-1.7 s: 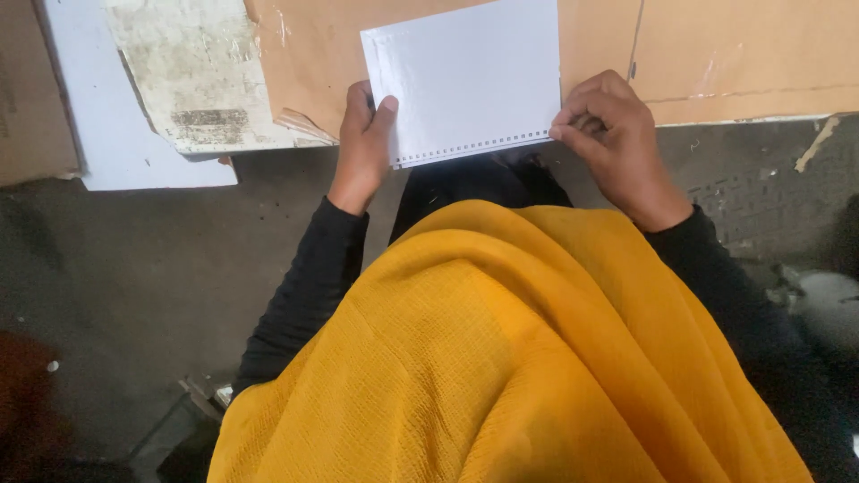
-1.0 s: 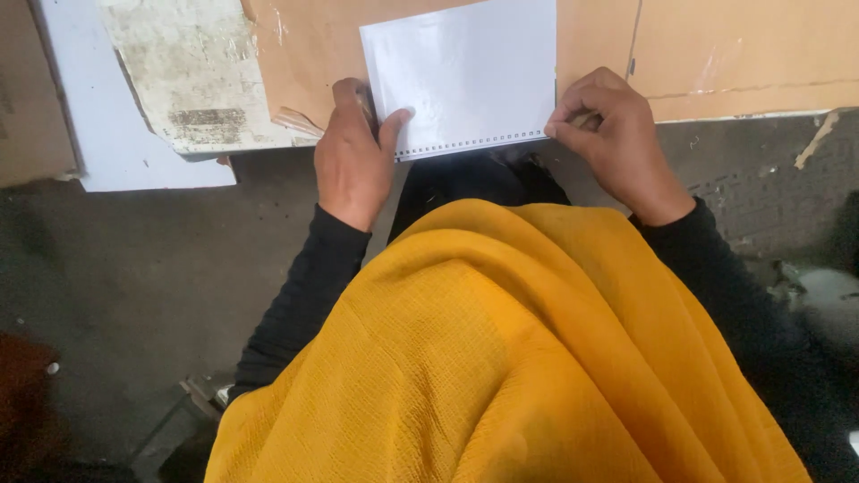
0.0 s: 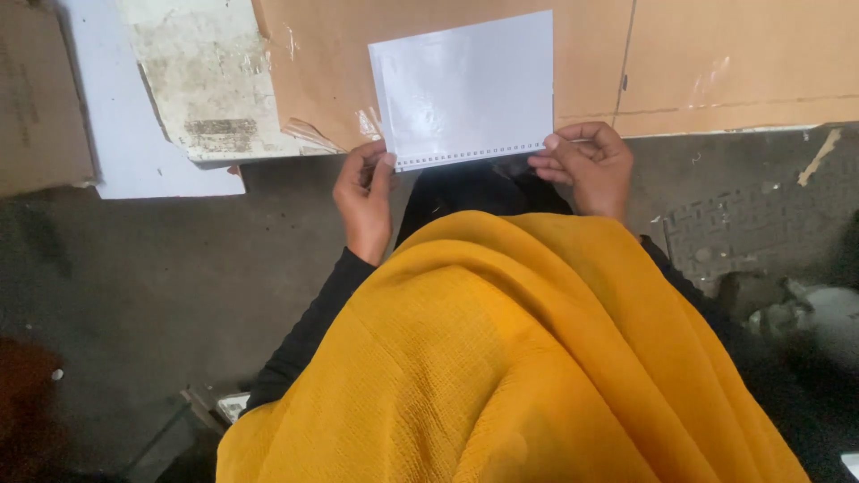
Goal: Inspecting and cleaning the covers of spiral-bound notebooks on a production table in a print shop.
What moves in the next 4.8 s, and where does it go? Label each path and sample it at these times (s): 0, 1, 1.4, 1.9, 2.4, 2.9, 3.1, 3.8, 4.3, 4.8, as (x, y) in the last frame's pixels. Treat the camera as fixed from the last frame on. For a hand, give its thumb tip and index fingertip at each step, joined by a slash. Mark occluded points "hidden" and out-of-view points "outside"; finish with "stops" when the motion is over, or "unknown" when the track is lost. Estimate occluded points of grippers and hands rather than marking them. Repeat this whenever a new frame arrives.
white notebook with punched binding holes: (466, 91) (497, 128) (518, 70) (522, 89) (513, 73) (499, 90) (498, 92) (498, 90) (494, 85) (494, 84)
left hand: (387, 159)/(386, 148) (424, 161)/(419, 141) (437, 111)/(419, 82) (432, 105)/(427, 104) (437, 125)/(409, 91) (444, 131)/(413, 98) (443, 134)/(407, 98) (391, 159)/(393, 148) (404, 156)/(407, 144) (402, 158)/(406, 145)
right hand: (552, 139)/(561, 135) (552, 178)/(574, 149) (558, 93)/(586, 73) (551, 84)/(564, 81) (560, 130)/(591, 82) (552, 137)/(584, 112) (551, 140)/(585, 116) (554, 137)/(580, 113) (554, 138)/(574, 111) (551, 138)/(571, 110)

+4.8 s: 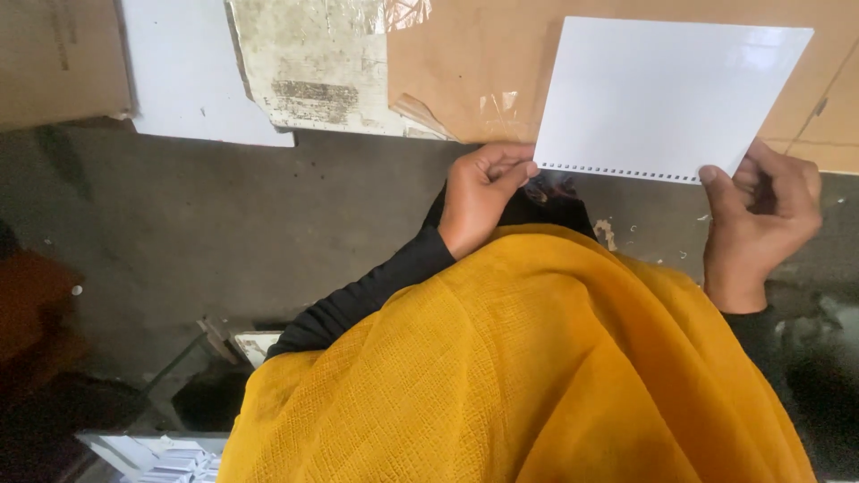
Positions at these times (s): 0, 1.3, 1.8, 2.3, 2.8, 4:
white notebook with punched binding holes: (664, 99) (663, 102) (652, 101) (669, 104) (656, 104) (687, 117)
left hand: (531, 167)/(537, 153) (540, 165)/(532, 157) (541, 159)/(528, 154) (664, 188)/(674, 186) (727, 187)/(757, 182) (748, 167)/(776, 172)
right hand: (707, 167)/(749, 144) (706, 171)/(753, 144) (711, 193)/(727, 176) (705, 191)/(715, 176) (702, 190)/(711, 176) (766, 202)/(780, 189)

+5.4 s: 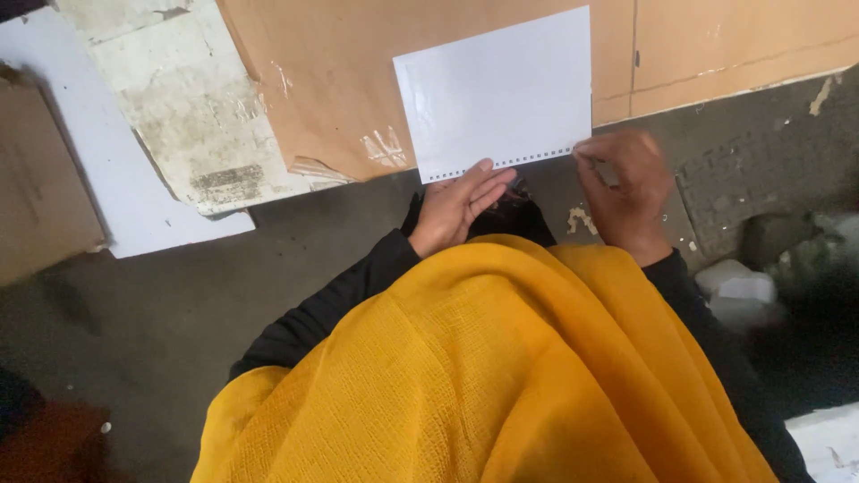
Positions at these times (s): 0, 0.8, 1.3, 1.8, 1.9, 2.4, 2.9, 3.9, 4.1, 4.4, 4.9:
left hand: (490, 162)/(497, 161) (492, 159)/(500, 166) (490, 159)/(496, 172) (481, 175)/(488, 173) (472, 176)/(478, 173) (476, 172)/(481, 171) (493, 158)/(493, 163) (496, 158)/(497, 153) stops
right hand: (578, 152)/(574, 147) (578, 149)/(576, 147) (562, 154)/(572, 163) (427, 171)/(428, 172) (421, 175)/(424, 175) (415, 178)/(426, 185) (574, 140)/(579, 142) (578, 143)/(576, 150) (591, 139)/(589, 147) (581, 143)/(582, 149) (585, 143)/(587, 139)

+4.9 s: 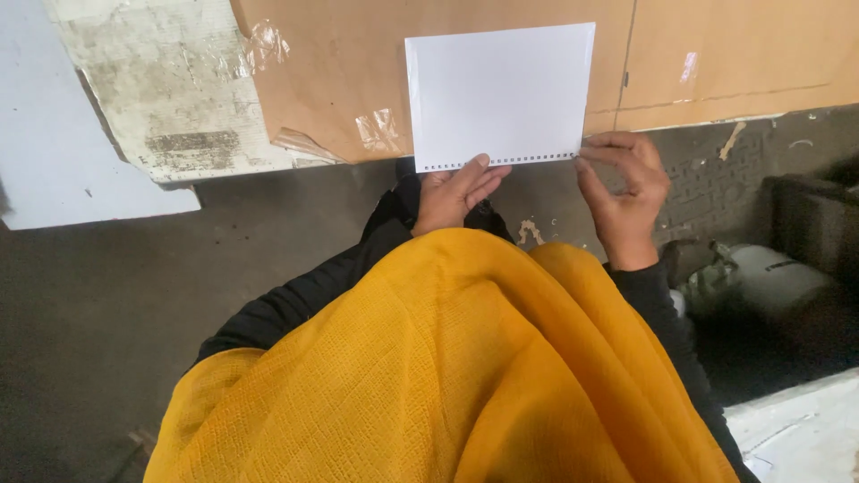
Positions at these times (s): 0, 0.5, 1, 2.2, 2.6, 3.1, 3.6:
left hand: (488, 163)/(486, 158) (489, 161)/(488, 169) (491, 162)/(492, 166) (490, 162)/(492, 165) (488, 163)/(490, 164) (490, 163)/(490, 164) (450, 195)/(452, 177)
right hand: (581, 155)/(585, 151) (579, 164)/(579, 147) (568, 167)/(571, 152) (562, 160)/(561, 149) (585, 158)/(588, 144) (574, 155)/(584, 151) (577, 155)/(586, 152)

